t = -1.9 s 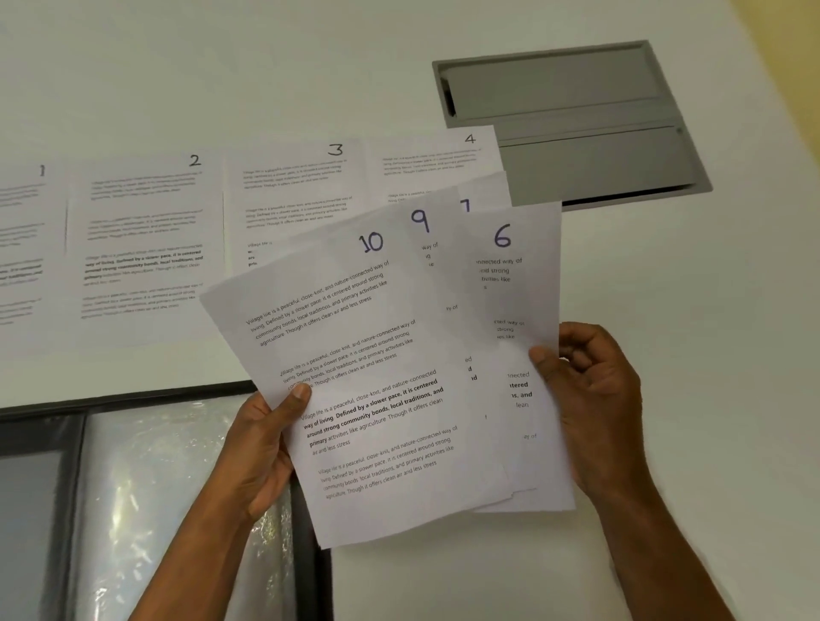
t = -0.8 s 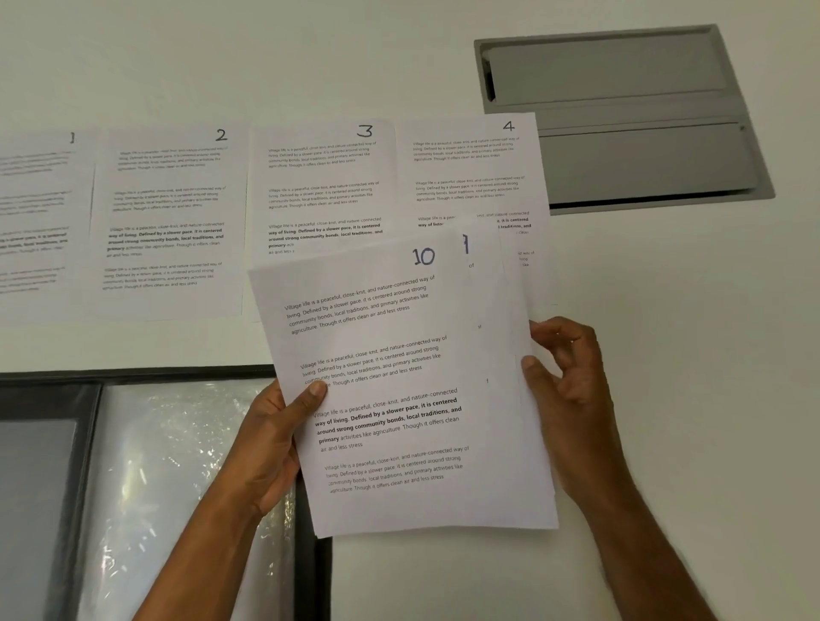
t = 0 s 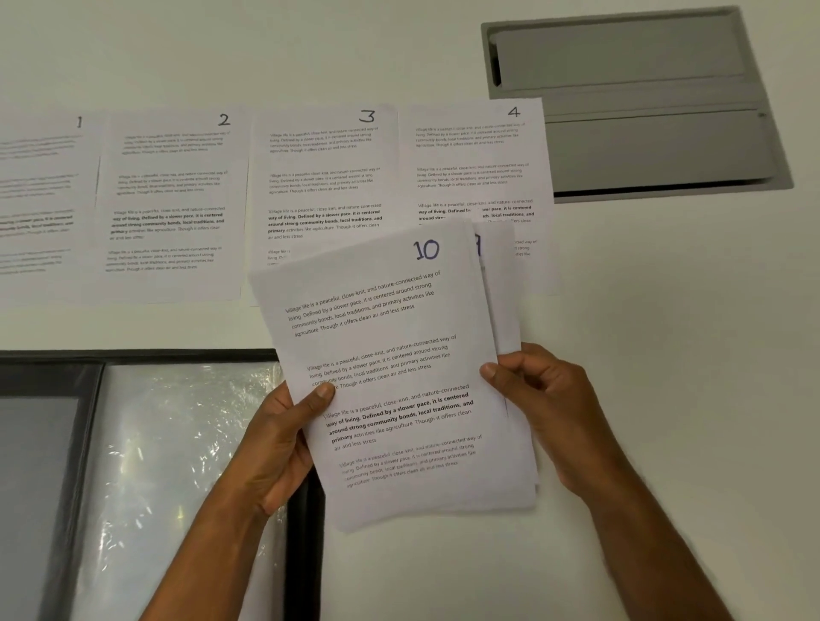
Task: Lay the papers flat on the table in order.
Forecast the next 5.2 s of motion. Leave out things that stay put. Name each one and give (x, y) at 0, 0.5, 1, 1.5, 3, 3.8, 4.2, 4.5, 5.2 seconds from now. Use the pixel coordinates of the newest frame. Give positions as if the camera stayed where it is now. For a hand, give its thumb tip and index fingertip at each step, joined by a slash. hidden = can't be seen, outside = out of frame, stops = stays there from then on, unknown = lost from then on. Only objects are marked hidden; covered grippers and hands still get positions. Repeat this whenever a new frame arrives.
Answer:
printed sheet numbered 10: (392, 376) (418, 376) (394, 341) (382, 364) (355, 380) (440, 390) (445, 371) (448, 366) (416, 380)
printed sheet numbered 8: (418, 371) (460, 365) (463, 338) (414, 367) hidden (484, 393) (478, 374) (481, 377) (465, 398)
printed sheet numbered 9: hidden hidden (439, 323) hidden hidden hidden (568, 373) (562, 369) (518, 403)
left hand: (329, 392)/(340, 364) (363, 382)/(367, 352) (345, 351)/(354, 327) (320, 370)/(334, 342) (302, 398)/(321, 363) (376, 398)/(385, 365) (392, 384)/(394, 353) (393, 378)/(395, 352) (352, 388)/(359, 366)
right hand: (487, 371)/(487, 375) (532, 347)/(542, 361) (516, 338)/(511, 318) (520, 337)/(459, 348) (508, 398)/(581, 329) (585, 373)/(594, 387) (614, 348)/(637, 372) (611, 349)/(606, 345) (572, 362)/(566, 357)

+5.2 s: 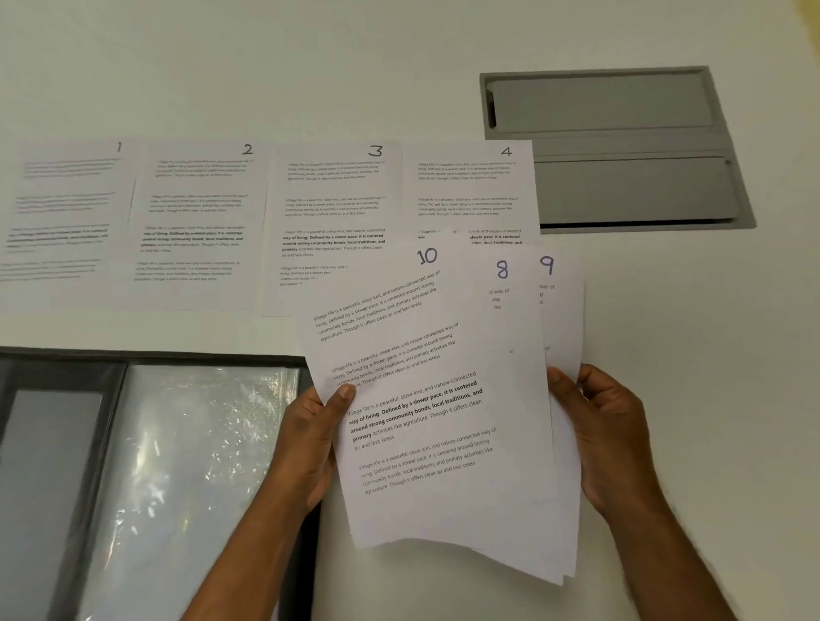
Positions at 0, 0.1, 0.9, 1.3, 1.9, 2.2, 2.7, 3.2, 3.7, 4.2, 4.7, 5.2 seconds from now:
printed sheet numbered 10: (410, 387) (405, 389) (398, 425) (398, 436) (396, 429) (393, 415) (425, 391) (470, 314) (454, 296) (438, 299) (437, 304) (431, 315)
printed sheet numbered 5: hidden hidden hidden hidden hidden (437, 413) (476, 375) (541, 293) (601, 254) (611, 243) (615, 226) (615, 222)
printed sheet numbered 9: (500, 410) (497, 413) (470, 434) hidden hidden hidden hidden hidden hidden hidden hidden hidden
left hand: (353, 391)/(360, 373) (349, 396)/(358, 376) (332, 424)/(345, 398) (334, 431)/(346, 404) (333, 435)/(348, 407) (337, 422)/(347, 394) (367, 393)/(377, 366) (419, 324)/(415, 291) (411, 304)/(410, 277) (399, 310)/(395, 287) (396, 312)/(396, 288) (386, 330)/(384, 303)
right hand: (547, 375)/(542, 370) (547, 379)/(540, 373) (523, 406)/(513, 398) (518, 406)/(521, 360) (489, 404)/(501, 425) (524, 388)/(515, 395) (563, 353)/(559, 351) (619, 271)/(615, 266) (684, 224)/(676, 227) (608, 246)/(640, 221) (581, 250)/(615, 217) (578, 275)/(549, 270)

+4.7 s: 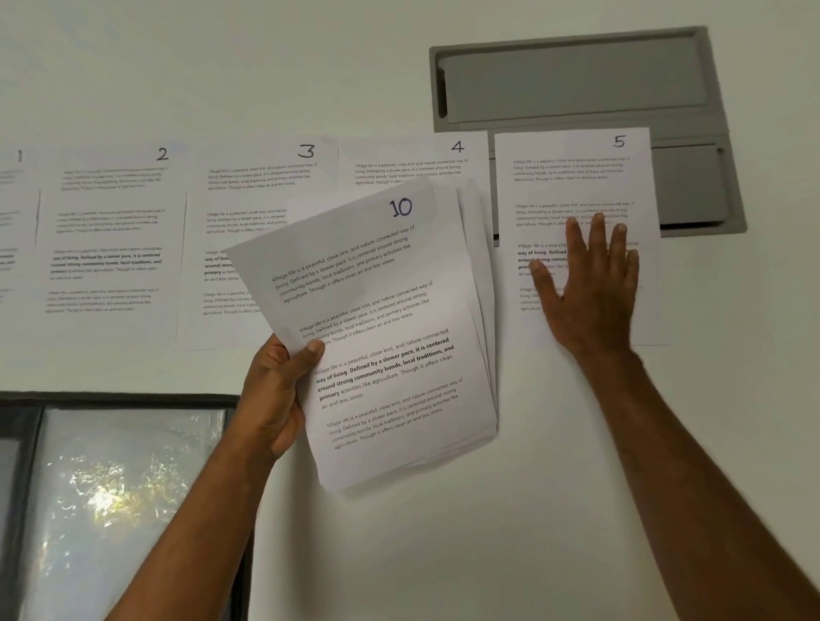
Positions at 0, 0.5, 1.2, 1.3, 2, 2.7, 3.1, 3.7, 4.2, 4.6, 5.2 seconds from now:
printed sheet numbered 10: (372, 335) (359, 354) (289, 428) (283, 434) (265, 510) (224, 589) (218, 596) (303, 572) (438, 495) (490, 406) (516, 358)
printed sheet numbered 6: hidden hidden hidden hidden hidden hidden hidden outside (614, 544) (675, 403) (749, 272)
printed sheet numbered 7: hidden hidden hidden hidden (329, 555) outside outside hidden hidden hidden hidden
printed sheet numbered 8: hidden hidden hidden hidden (304, 523) (272, 610) hidden hidden hidden hidden hidden
printed sheet numbered 9: hidden hidden hidden hidden hidden outside outside (352, 541) (507, 478) (532, 382) (557, 325)
left hand: (322, 350)/(324, 320) (302, 378)/(308, 340) (226, 454)/(243, 416) (217, 463)/(236, 422) (208, 522)/(241, 481) (132, 615)/(177, 558) outside/(192, 567) (218, 608)/(266, 531) (375, 502)/(386, 461) (437, 416)/(435, 386) (477, 364)/(471, 339)
right hand: (539, 266)/(582, 224) (508, 325)/(479, 313) (404, 479)/(407, 497) (387, 493)/(415, 531) (366, 617)/(415, 556) outside outside outside (744, 471)/(750, 471) (804, 335)/(800, 349) outside

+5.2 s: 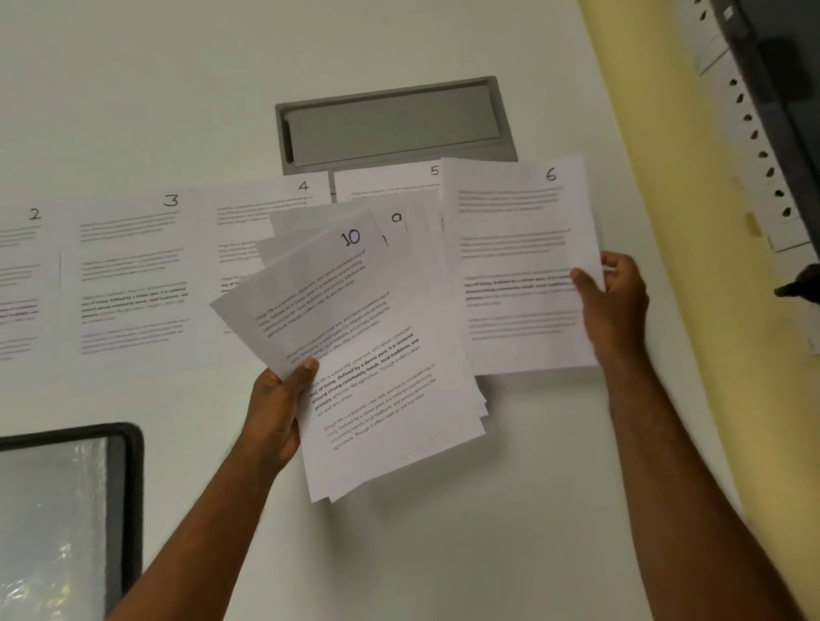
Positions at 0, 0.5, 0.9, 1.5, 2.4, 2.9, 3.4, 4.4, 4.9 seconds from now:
printed sheet numbered 10: (351, 356) (351, 360) (353, 365) (349, 372) (124, 577) outside outside outside outside
printed sheet numbered 6: (523, 266) (542, 259) (535, 246) (529, 239) stops
printed sheet numbered 7: hidden hidden hidden hidden outside (170, 603) (198, 601) outside outside
printed sheet numbered 9: (382, 325) (382, 335) (384, 338) (376, 343) (156, 541) (52, 604) outside outside outside
left hand: (314, 365)/(313, 345) (315, 370)/(316, 351) (313, 373)/(316, 354) (302, 390)/(302, 369) (65, 619)/(84, 579) outside outside outside outside
right hand: (576, 274)/(594, 262) (566, 271)/(598, 247) (510, 283)/(545, 255) (494, 296)/(511, 273) (218, 572)/(242, 599) (261, 573)/(269, 586) (278, 578)/(306, 560) (143, 606)/(183, 527) (120, 587)/(135, 565)

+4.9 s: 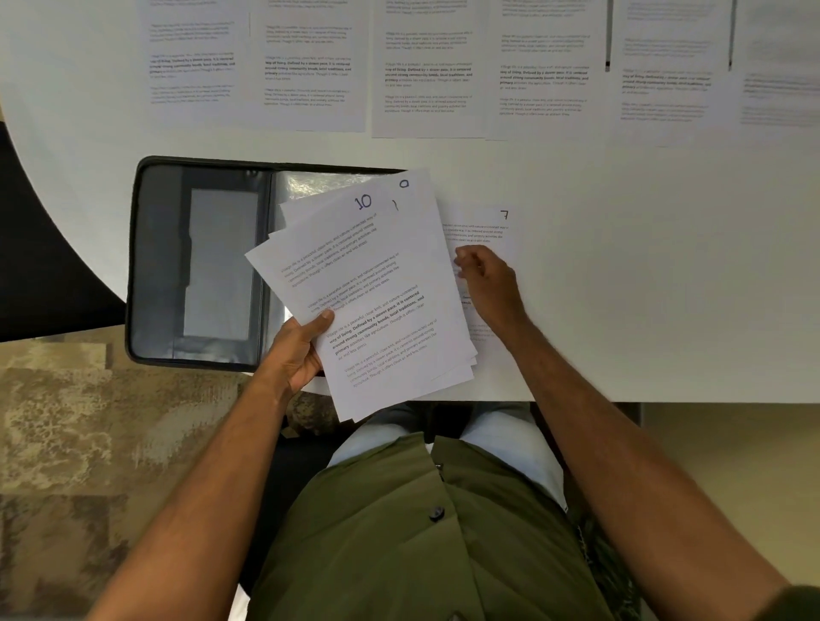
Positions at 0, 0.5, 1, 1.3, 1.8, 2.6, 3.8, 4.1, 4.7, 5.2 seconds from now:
printed sheet numbered 10: (364, 300) (411, 287) (435, 277) (425, 277) (420, 275) (408, 275) (406, 278) (422, 277) (440, 274) (453, 271)
printed sheet numbered 8: hidden (432, 290) (456, 281) (449, 282) (448, 282) (482, 275) (581, 281) (574, 287) (582, 289) (587, 286)
printed sheet numbered 9: (389, 279) (441, 272) (460, 268) (464, 267) (460, 264) (441, 264) (441, 261) (457, 258) (473, 255) (486, 250)
left hand: (337, 319)/(336, 301) (370, 307)/(377, 288) (383, 298)/(394, 281) (387, 295)/(392, 277) (383, 297)/(389, 277) (379, 296)/(384, 278) (380, 302)/(378, 284) (399, 303)/(394, 285) (417, 302)/(412, 283) (430, 298)/(422, 282)
right hand: (463, 257)/(459, 254) (477, 269)/(490, 273) (507, 265)/(505, 276) (494, 268)/(501, 261) (505, 257)/(502, 266) (527, 263)/(528, 291) (628, 282)/(656, 271) (567, 327)/(595, 285) (583, 328)/(608, 284) (590, 321)/(614, 282)

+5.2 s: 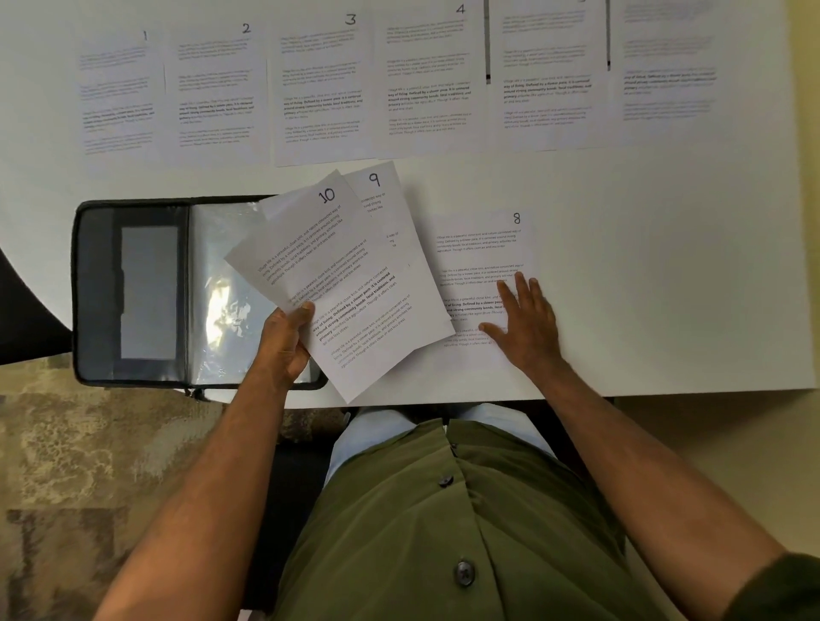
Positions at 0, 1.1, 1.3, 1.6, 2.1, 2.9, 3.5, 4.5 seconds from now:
printed sheet numbered 10: (340, 286) (366, 300) (381, 296) (405, 287) (451, 293) (461, 292) (560, 277) (688, 279)
printed sheet numbered 8: (480, 289) (506, 270) stops
printed sheet numbered 9: (368, 264) (400, 284) (421, 279) (498, 255) (603, 264) (607, 280) (652, 246) (591, 280)
left hand: (316, 312)/(312, 297) (337, 311)/(342, 295) (349, 305)/(355, 290) (371, 296)/(372, 283) (421, 301)/(417, 287) (435, 300)/(430, 287) (529, 280)/(523, 270) (579, 315)/(574, 265)
right hand: (484, 323)/(508, 283) (456, 293)/(458, 304) (480, 289)/(480, 300) (566, 267)/(566, 269) (668, 276)/(665, 279) (673, 288)/(671, 292) (641, 275)/(631, 283) (702, 297)/(730, 275)

